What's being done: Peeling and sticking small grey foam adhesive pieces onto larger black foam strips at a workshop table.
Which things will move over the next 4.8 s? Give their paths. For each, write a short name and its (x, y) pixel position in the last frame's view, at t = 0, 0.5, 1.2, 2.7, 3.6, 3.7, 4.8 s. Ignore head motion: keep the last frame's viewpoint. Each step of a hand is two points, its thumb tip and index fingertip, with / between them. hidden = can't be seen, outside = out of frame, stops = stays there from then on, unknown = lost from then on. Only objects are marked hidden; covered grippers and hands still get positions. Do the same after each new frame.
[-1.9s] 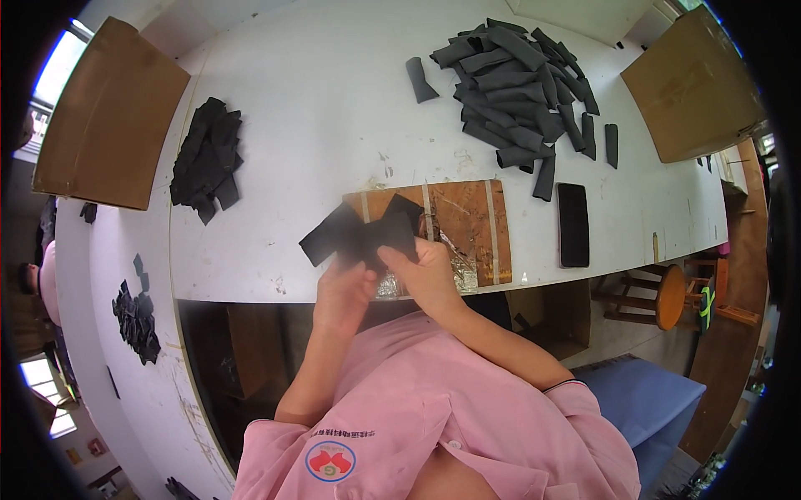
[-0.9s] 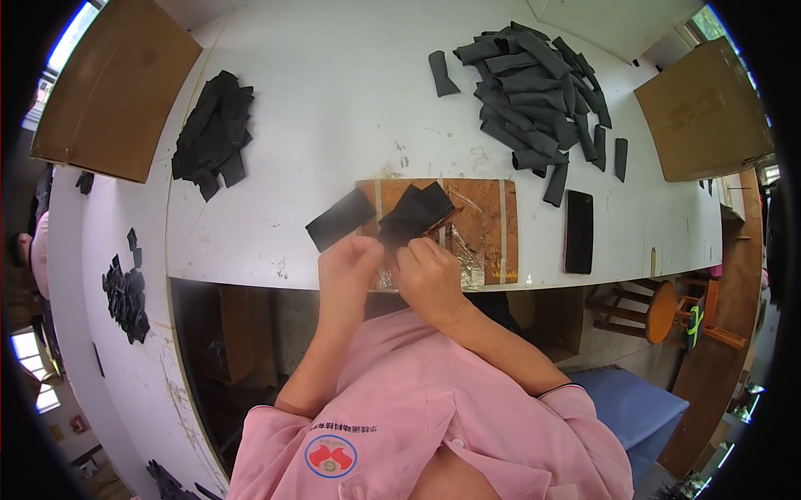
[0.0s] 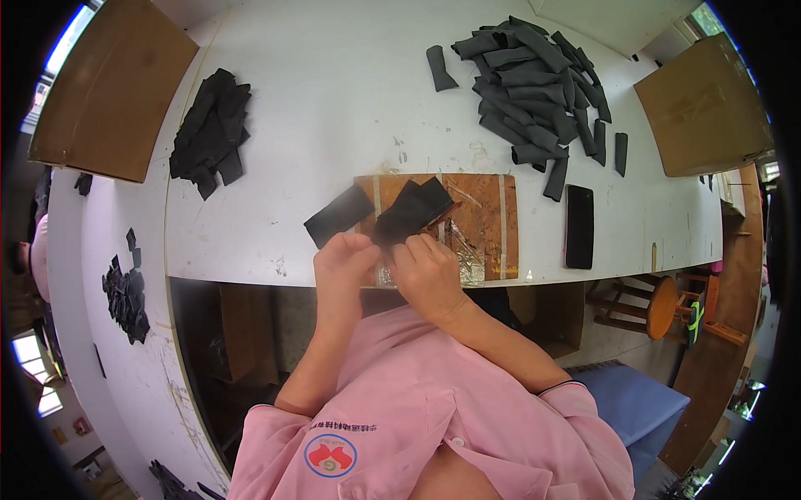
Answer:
dark grey fabric sleeve: (389, 232) (387, 235) (381, 241) (445, 270) (434, 210) stops
left hand: (370, 248)/(369, 246) (371, 252)/(371, 248) (369, 255)/(367, 255) (433, 263)/(426, 251) (407, 205)/(424, 179) (405, 208)/(422, 181) (427, 214)/(419, 217)
right hand: (401, 262)/(407, 266) (401, 268)/(405, 267) (389, 261)/(388, 254) (456, 261)/(468, 259) (441, 201)/(443, 220) (443, 211)/(444, 227) (444, 222)/(459, 216)

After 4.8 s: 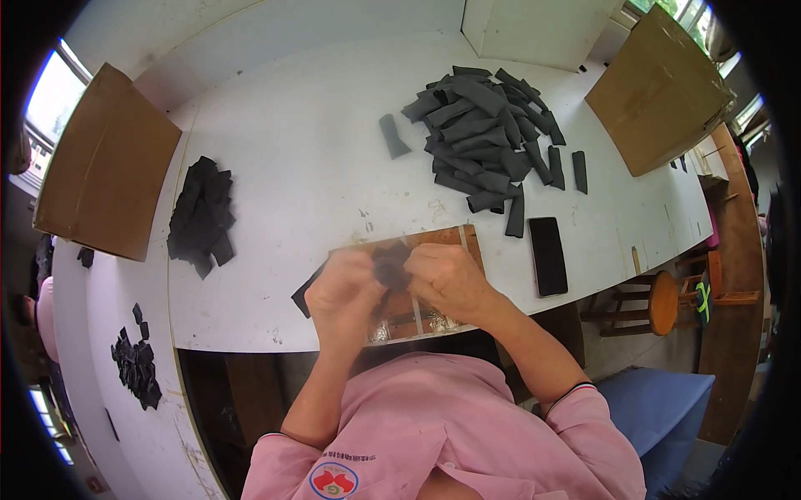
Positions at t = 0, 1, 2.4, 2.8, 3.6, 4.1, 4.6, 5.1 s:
dark grey fabric sleeve: (390, 270) (378, 273) (388, 276) (402, 289) (392, 287) (374, 290) (391, 283) (430, 104)
left hand: (384, 278)/(377, 282) (370, 282)/(366, 284) (401, 281)/(398, 271) (419, 282)/(411, 273) (409, 286)/(407, 270) (335, 278)/(347, 274) (381, 276)/(375, 272) (372, 270)/(364, 263)
right hand: (402, 282)/(415, 274) (401, 287)/(413, 279) (401, 287)/(411, 280) (407, 292)/(409, 283) (411, 292)/(412, 281) (404, 288)/(410, 283) (401, 294)/(414, 288) (419, 172)/(429, 180)

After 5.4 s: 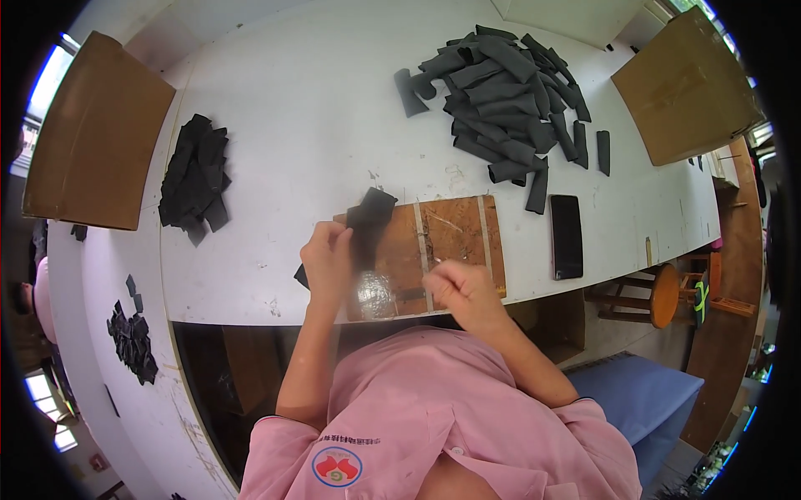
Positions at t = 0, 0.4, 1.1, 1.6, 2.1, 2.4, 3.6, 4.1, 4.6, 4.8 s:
dark grey fabric sleeve: (372, 217) (373, 260) (411, 282) (423, 287) (427, 290) (421, 285) (430, 304) (421, 300) (406, 251) (427, 259)
dark grey fabric sleeve: (355, 221) (339, 242) (346, 235) stops
left hand: (347, 233)/(344, 237) (343, 255)/(337, 256) (372, 267)/(372, 252) (400, 291)/(394, 282) (412, 305)/(407, 303) (403, 299)/(402, 298) (414, 315)/(417, 287) (409, 290)/(408, 281) (382, 239)/(401, 221) (400, 257)/(406, 230)
right hand: (430, 277)/(432, 280) (382, 289)/(387, 278) (415, 297)/(420, 293) (433, 298)/(436, 287) (443, 299)/(443, 295) (415, 322)/(430, 302) (429, 279)/(426, 289) (434, 286)/(441, 286) (420, 228)/(427, 247) (412, 229)/(419, 247)

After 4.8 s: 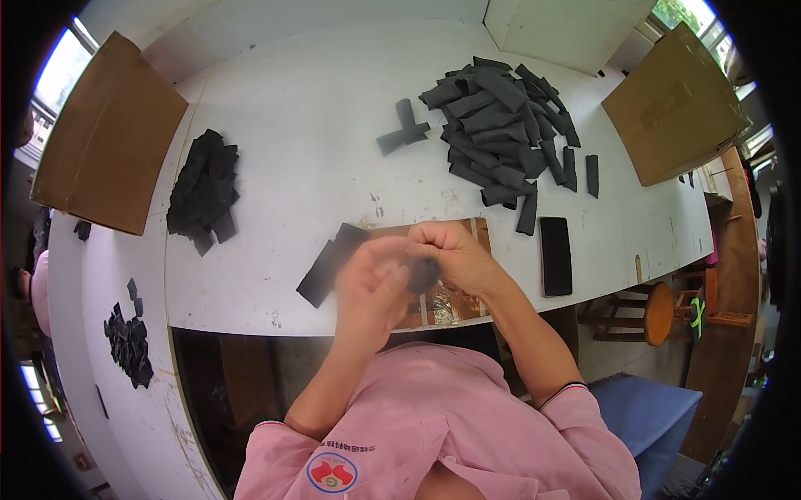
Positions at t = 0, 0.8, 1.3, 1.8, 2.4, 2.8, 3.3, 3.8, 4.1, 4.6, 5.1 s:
dark grey fabric sleeve: (422, 272) (405, 269) (411, 264) (416, 263) (391, 269) (406, 271) (495, 87) (415, 105) stops
dark grey fabric sleeve: (347, 246) (347, 246) (347, 246) (347, 246) (347, 246) (347, 246) (351, 248) (380, 290) (403, 296) (410, 305) (403, 300)
left hand: (397, 268)/(403, 245) (392, 274)/(393, 270) (439, 271)/(429, 270) (432, 268)/(428, 263) (355, 255)/(367, 255) (389, 262)/(381, 261) (345, 242)/(335, 233) (369, 274)/(367, 269) (380, 289)/(376, 282) (381, 302)/(386, 303) (390, 309)/(391, 302)
right hand: (409, 244)/(414, 262) (418, 279)/(428, 271) (413, 281)/(418, 276) (413, 279)/(410, 275) (400, 283)/(418, 277) (407, 282)/(426, 281) (450, 148)/(459, 164) (388, 312)/(407, 290) (406, 308)/(416, 305) (431, 316)/(434, 307) (410, 312)/(411, 301)

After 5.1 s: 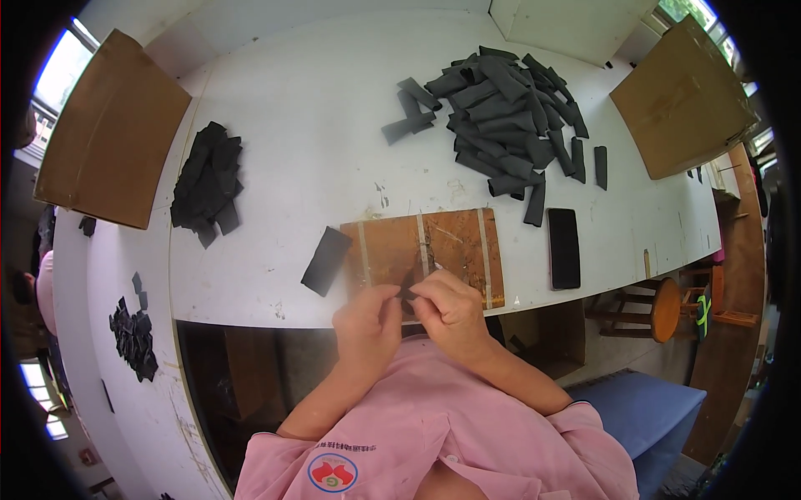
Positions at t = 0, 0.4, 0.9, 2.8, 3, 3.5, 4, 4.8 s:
dark grey fabric sleeve: (407, 291) (407, 271) (380, 272) (408, 315) (415, 287) (405, 259) (421, 262) (414, 252)
left hand: (393, 300)/(394, 293) (393, 287)/(394, 280) (395, 290)/(387, 285) (407, 306)/(404, 280) (398, 284)/(395, 260) (384, 253)/(403, 230) (407, 262)/(406, 251) (426, 264)/(422, 254)
right hand: (414, 303)/(414, 292) (411, 293)/(415, 278) (414, 294)/(415, 284) (430, 302)/(441, 298) (437, 273)/(444, 275) (417, 249)/(420, 263) (423, 252)/(426, 248) (411, 270)/(416, 259)

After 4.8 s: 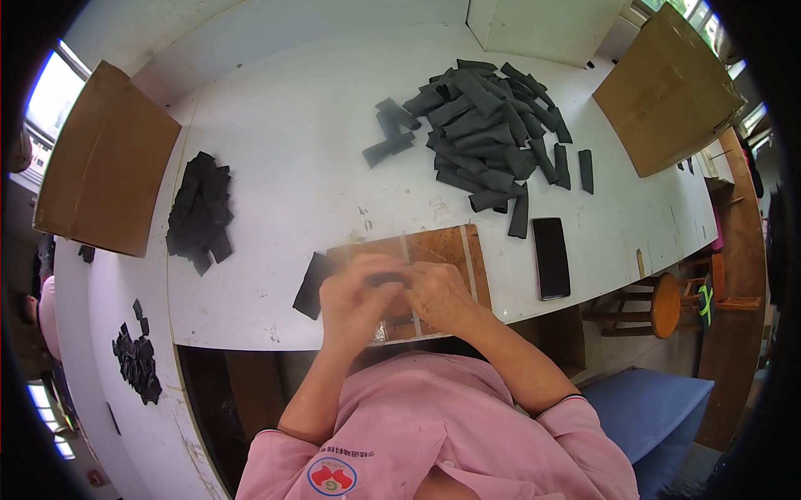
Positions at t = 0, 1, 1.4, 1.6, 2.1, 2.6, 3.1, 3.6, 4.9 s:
dark grey fabric sleeve: (389, 279) (398, 281) (385, 285) (380, 283) (455, 130) stops
dark grey fabric sleeve: (313, 285) (313, 285) (313, 285) (313, 285) (319, 277) (371, 314) (406, 312) (398, 312) (389, 328)
left hand: (404, 289)/(401, 279) (379, 280)/(392, 268) (362, 280)/(370, 268) (359, 278)/(364, 271) (314, 283)/(307, 283) (371, 315)/(380, 302) (387, 342)/(392, 339) (378, 323)/(377, 321) (374, 324)/(372, 309)
right hand: (393, 293)/(399, 282) (393, 293)/(406, 282) (389, 298)/(409, 291) (387, 303)/(409, 296) (457, 248)/(451, 261) (384, 316)/(386, 311) (401, 310)/(416, 307) (412, 325)/(410, 316) (403, 312)/(403, 323)

